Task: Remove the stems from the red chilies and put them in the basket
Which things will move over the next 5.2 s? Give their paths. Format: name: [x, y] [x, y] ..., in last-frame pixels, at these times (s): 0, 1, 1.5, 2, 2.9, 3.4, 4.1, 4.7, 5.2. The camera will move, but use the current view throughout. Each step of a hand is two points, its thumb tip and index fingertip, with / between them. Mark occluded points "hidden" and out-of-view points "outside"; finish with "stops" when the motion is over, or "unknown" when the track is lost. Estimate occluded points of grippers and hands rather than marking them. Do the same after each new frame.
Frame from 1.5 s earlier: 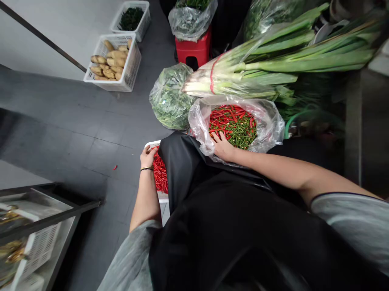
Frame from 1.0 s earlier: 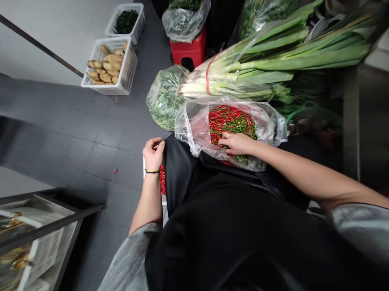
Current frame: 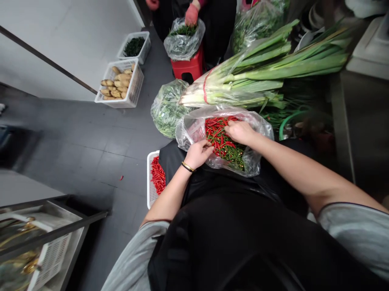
handful of red chilies: hidden [213, 150] [215, 148] [215, 155] [223, 173] [218, 150] [220, 149] [213, 148] [220, 146]
left hand: [213, 148]/[213, 148] [218, 143]/[218, 145] [224, 145]/[222, 145] [225, 153]/[220, 156] [233, 171]/[229, 175] [233, 150]/[227, 149] [234, 145]/[230, 148] [214, 146]/[219, 142] [232, 141]/[229, 148]
right hand: [227, 132]/[229, 132] [225, 140]/[224, 140] [235, 134]/[235, 134] [223, 154]/[232, 161] [239, 145]/[241, 148] [244, 139]/[245, 138] [238, 146]/[239, 145] [234, 147]/[238, 145] [231, 154]/[232, 155]

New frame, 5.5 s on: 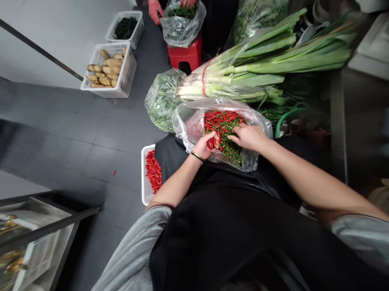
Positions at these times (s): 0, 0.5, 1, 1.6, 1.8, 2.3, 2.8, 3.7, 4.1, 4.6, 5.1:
handful of red chilies: [212, 142] [217, 144] [212, 147] [219, 144] [221, 146] [223, 152] [222, 151] [222, 165] [222, 157] [221, 159] [211, 157]
left hand: [216, 130]/[217, 139] [228, 137]/[222, 145] [219, 136]/[216, 145] [234, 144]/[228, 144] [236, 153]/[227, 152] [236, 162]/[224, 160] [233, 160]/[221, 159] [231, 178]/[222, 173] [234, 166]/[222, 166] [232, 167]/[224, 166] [214, 155]/[216, 159]
right hand: [228, 138]/[234, 133] [228, 148]/[230, 150] [223, 142]/[226, 136] [226, 131]/[229, 133] [223, 140]/[226, 142] [227, 148]/[231, 150] [226, 149]/[230, 154] [224, 161]/[232, 165] [225, 152]/[239, 155] [225, 153]/[231, 157] [233, 139]/[235, 135]

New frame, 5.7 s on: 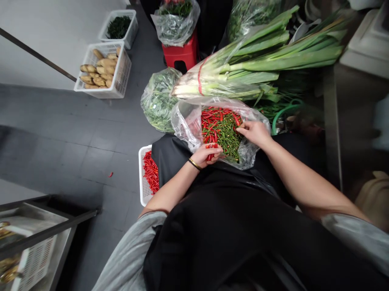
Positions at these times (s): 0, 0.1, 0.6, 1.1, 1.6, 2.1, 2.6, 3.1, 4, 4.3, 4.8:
handful of red chilies: [211, 148] [211, 146] [218, 147] [218, 145] [208, 143] [223, 150] [217, 159] [200, 148] [211, 135] [214, 136] [213, 138]
left hand: [223, 150]/[221, 151] [226, 142]/[223, 145] [226, 141]/[222, 146] [231, 141]/[227, 147] [217, 139]/[215, 138] [234, 156]/[224, 156] [229, 164]/[223, 167] [206, 147]/[204, 152] [223, 134]/[216, 137] [226, 133]/[220, 136] [227, 138]/[219, 142]
right hand: [235, 129]/[238, 131] [236, 133]/[238, 135] [232, 150]/[235, 151] [231, 147]/[235, 153] [230, 140]/[238, 143] [226, 145]/[232, 149] [223, 150]/[231, 156] [214, 135]/[210, 128] [220, 121]/[224, 126] [223, 125]/[225, 125] [222, 132]/[227, 139]

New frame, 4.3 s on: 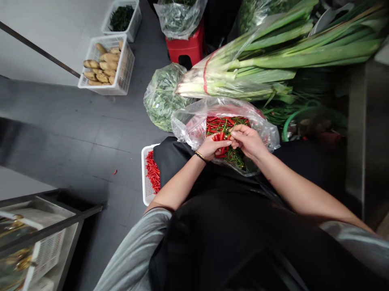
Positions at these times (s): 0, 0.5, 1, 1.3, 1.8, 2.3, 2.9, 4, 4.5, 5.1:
handful of red chilies: [220, 142] [219, 145] [219, 145] [223, 149] [220, 152] [221, 155] [218, 147] [201, 151] [212, 148] [205, 146]
left hand: [233, 141]/[227, 142] [234, 146]/[225, 149] [234, 149]/[227, 149] [238, 155]/[227, 154] [237, 156]/[225, 158] [233, 154]/[225, 159] [228, 143]/[224, 146] [205, 154]/[209, 151] [225, 153]/[220, 153] [214, 148]/[213, 149]
right hand: [231, 133]/[232, 131] [229, 139]/[234, 146] [233, 141]/[232, 142] [228, 149]/[232, 151] [234, 144]/[237, 143] [228, 138]/[232, 134] [227, 157]/[226, 158] [234, 146]/[236, 146] [226, 148]/[229, 158] [222, 158]/[222, 155]

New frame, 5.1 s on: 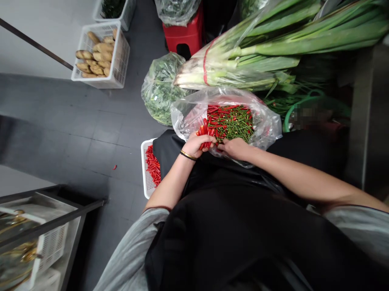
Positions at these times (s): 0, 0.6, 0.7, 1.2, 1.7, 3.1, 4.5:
handful of red chilies: [206, 137] [210, 136] [213, 139] [140, 152] hidden hidden hidden
left hand: [216, 138]/[214, 139] [221, 138]/[218, 138] [227, 142]/[223, 141] [151, 152]/[144, 152] [212, 152]/[216, 144] [222, 130]/[222, 137] [223, 132]/[220, 142]
right hand: [223, 150]/[222, 147] [230, 146]/[224, 139] [231, 138]/[227, 139] [219, 138]/[224, 136] [230, 143]/[237, 148] [230, 139]/[231, 139] [235, 149]/[241, 150]

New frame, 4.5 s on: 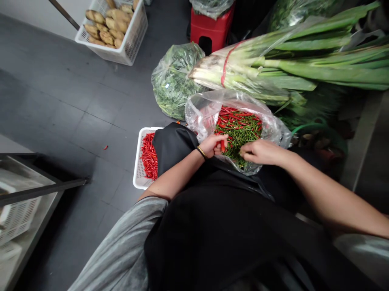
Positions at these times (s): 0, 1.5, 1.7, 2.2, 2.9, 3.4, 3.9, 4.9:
handful of red chilies: [222, 144] [217, 147] [213, 138] [221, 150] [215, 142] [221, 148] [217, 146] [216, 140]
red chili: hidden hidden hidden hidden [225, 135] [224, 160] hidden hidden
left hand: [231, 136]/[226, 146] [226, 143]/[223, 147] [228, 140]/[220, 139] [231, 157]/[230, 156] [231, 141]/[224, 146] [236, 153]/[227, 157] [225, 145]/[223, 146] [231, 141]/[221, 145]
right hand: [238, 156]/[243, 158] [218, 131]/[223, 129] [223, 130]/[226, 133] [223, 132]/[226, 132] [229, 136]/[232, 138] [228, 147]/[236, 154] [221, 128]/[223, 120] [239, 143]/[241, 144]

